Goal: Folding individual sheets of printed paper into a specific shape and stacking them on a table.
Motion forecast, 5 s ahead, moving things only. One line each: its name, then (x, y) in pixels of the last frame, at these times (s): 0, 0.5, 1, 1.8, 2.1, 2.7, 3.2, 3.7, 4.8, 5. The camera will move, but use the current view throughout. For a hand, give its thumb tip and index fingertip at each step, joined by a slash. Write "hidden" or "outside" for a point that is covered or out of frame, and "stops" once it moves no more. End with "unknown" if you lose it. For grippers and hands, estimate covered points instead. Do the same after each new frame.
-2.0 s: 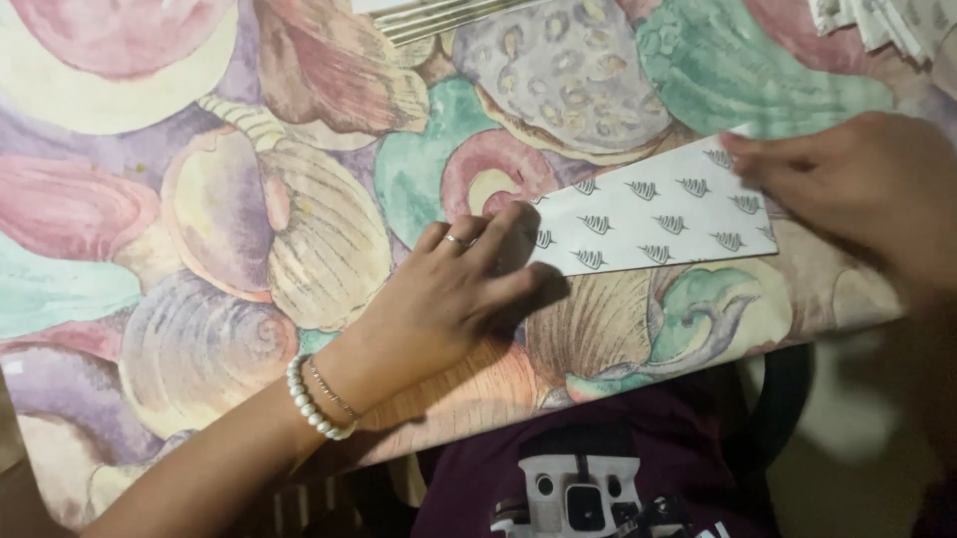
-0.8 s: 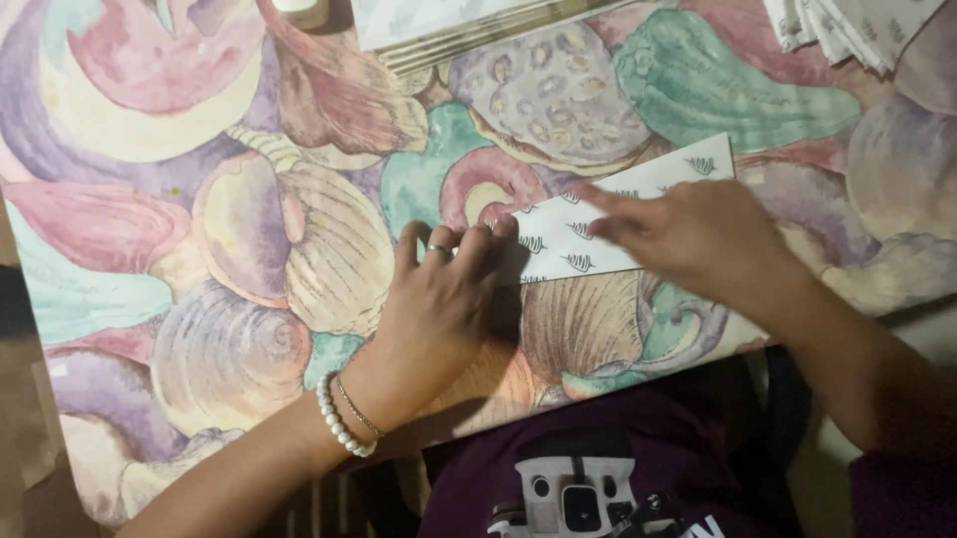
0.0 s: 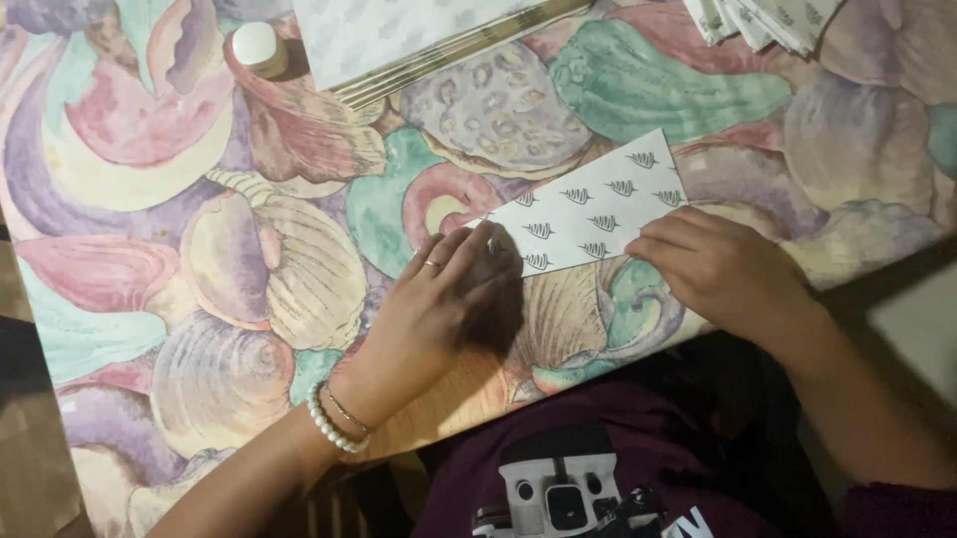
folded printed paper sleeve: (583, 215) (583, 210) (583, 221) (681, 68) outside hidden hidden hidden hidden hidden
small stack of folded paper sleeves: (766, 18) (766, 18) (766, 18) (766, 18) (766, 18) outside outside outside outside outside
left hand: (455, 311)/(517, 269) (464, 317)/(525, 260) (457, 314)/(532, 266) (427, 304)/(452, 215) (404, 303)/(442, 200) (427, 311)/(442, 202) (424, 304)/(442, 204) (420, 303)/(440, 204) (475, 342)/(443, 203) (436, 303)/(443, 210)
right hand: (656, 256)/(633, 247) (518, 282)/(499, 215) (627, 163)/(638, 134) (790, 15)/outside outside outside outside outside outside outside

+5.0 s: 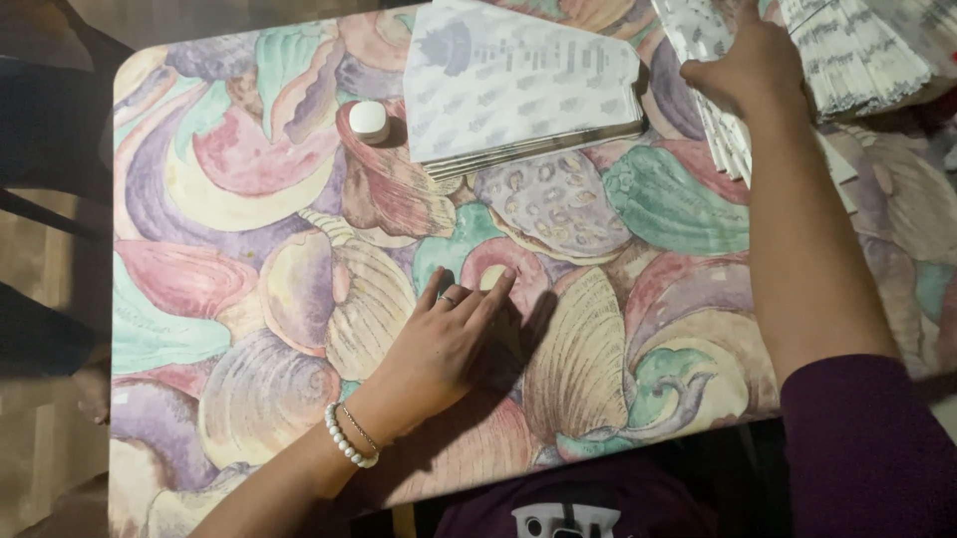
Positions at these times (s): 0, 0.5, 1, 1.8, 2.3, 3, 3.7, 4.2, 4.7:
small stack of folded paper sleeves: (713, 90) (727, 126) (750, 154) (875, 47) (825, 65) (809, 74) (666, 235) (662, 230) (654, 219)
left hand: (483, 355)/(509, 276) (473, 336)/(514, 257) (685, 178)/(653, 173) (781, 135)/(755, 43) (736, 142)/(717, 116) (747, 133)/(687, 149) (583, 249)/(634, 144) (584, 217)/(601, 191) (581, 271)/(597, 250)
right hand: (688, 69)/outside (683, 67)/(746, 37) (710, 97)/(754, 11) (813, 72)/outside (771, 156)/(813, 70) (751, 142)/(772, 79) (659, 282)/(634, 171) (663, 292)/(631, 189) (654, 276)/(650, 269)

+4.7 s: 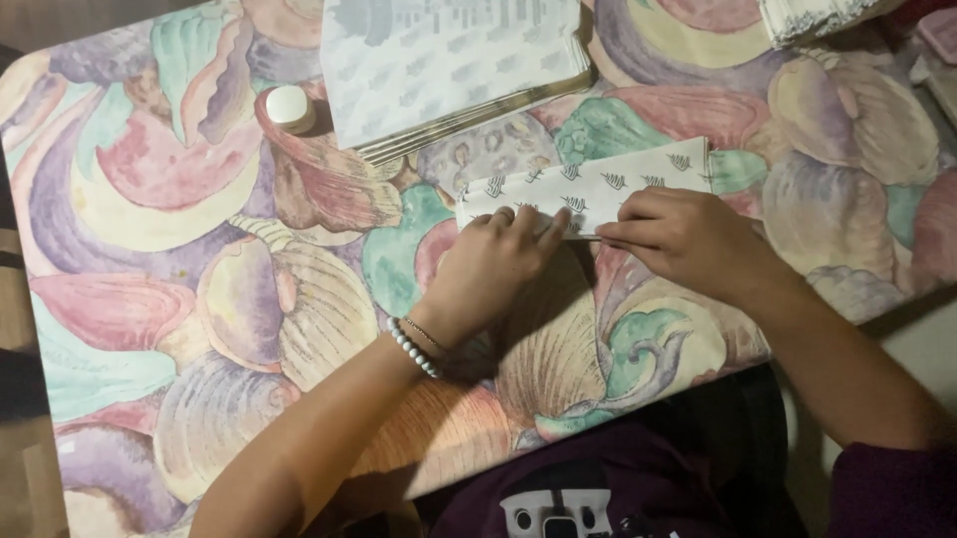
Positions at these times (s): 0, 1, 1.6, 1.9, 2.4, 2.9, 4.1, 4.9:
small stack of folded paper sleeves: (591, 190) (599, 195) (604, 204) (604, 206) (689, 71) (648, 100) outside outside
left hand: (536, 249)/(550, 224) (534, 218)/(561, 203) (538, 249)/(548, 204) (545, 232)/(562, 186) (632, 151)/(622, 125) (595, 130)/(594, 120) (576, 161)/(548, 91) (418, 50)/outside
right hand: (612, 245)/(608, 237) (625, 254)/(623, 244) (586, 219)/(573, 160) (602, 175)/(580, 166) (724, 53)/(725, 65) (656, 121)/(651, 97) (649, 12)/outside (504, 112)/(468, 111)

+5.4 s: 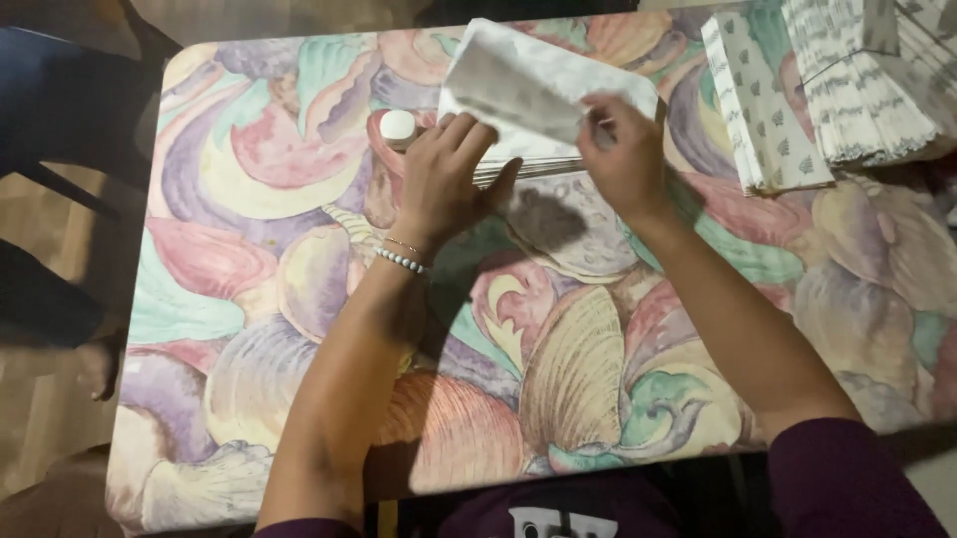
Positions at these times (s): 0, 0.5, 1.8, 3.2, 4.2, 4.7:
flat printed paper sheet: (516, 93) (525, 130) (531, 101) (539, 199) stops
left hand: (515, 152)/(492, 153) (512, 157)/(511, 168) (544, 129)/(521, 121) (433, 217)/(428, 197) (421, 214)/(431, 200) (422, 214)/(431, 196)
right hand: (585, 121)/(579, 103) (554, 172)/(556, 160) (569, 146)/(568, 124) (628, 238)/(684, 154) (633, 242)/(701, 160) (603, 255)/(671, 167)

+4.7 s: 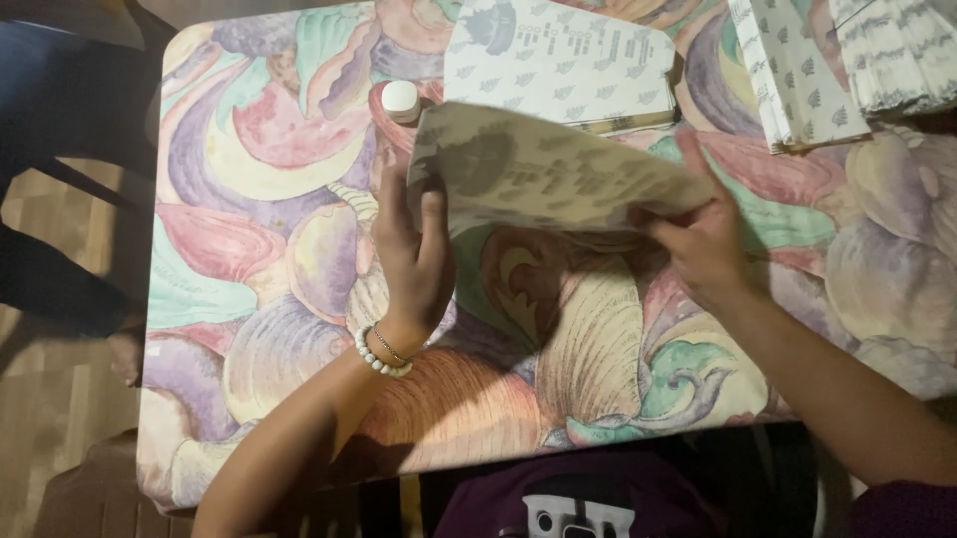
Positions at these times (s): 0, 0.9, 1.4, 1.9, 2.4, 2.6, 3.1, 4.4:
flat printed paper sheet: (550, 172) (556, 170) (546, 165) (549, 169) (518, 171) (519, 173) (562, 314) (543, 312)
left hand: (429, 186)/(437, 167) (433, 192)/(443, 184) (423, 184)/(440, 174) (425, 194)/(433, 179) (426, 198)/(429, 181) (425, 200)/(428, 184) (456, 237)/(458, 198) (471, 244)/(463, 251)
right hand: (620, 224)/(692, 126) (627, 212)/(654, 171) (622, 218)/(644, 185) (633, 200)/(662, 153) (571, 134)/(576, 120) (568, 132)/(574, 120) (553, 230)/(550, 228) (558, 244)/(527, 241)

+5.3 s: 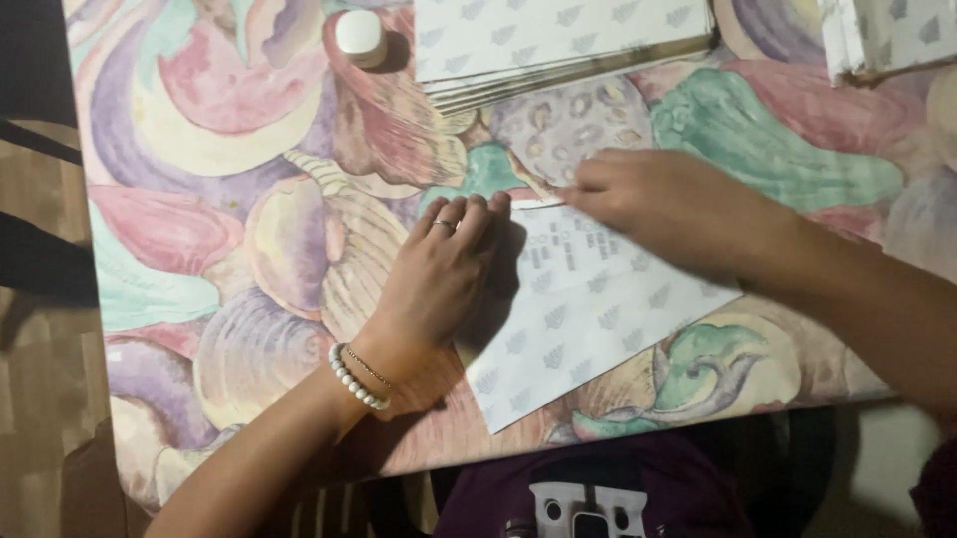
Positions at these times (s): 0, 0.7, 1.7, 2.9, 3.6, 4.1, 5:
flat printed paper sheet: (568, 296) (576, 301) (579, 302) (588, 297) (580, 298) (587, 298) (653, 133)
left hand: (494, 250)/(500, 205) (482, 258)/(504, 212) (504, 264)/(560, 207) (525, 245)/(579, 216) (593, 246)/(615, 209) (609, 219)/(638, 200) (542, 200)/(557, 161)
right hand: (597, 213)/(587, 219) (681, 215)/(586, 196) (708, 215)/(637, 202) (749, 213)/(726, 179) (722, 210)/(689, 206) (802, 212)/(769, 192) (730, 193)/(804, 76)

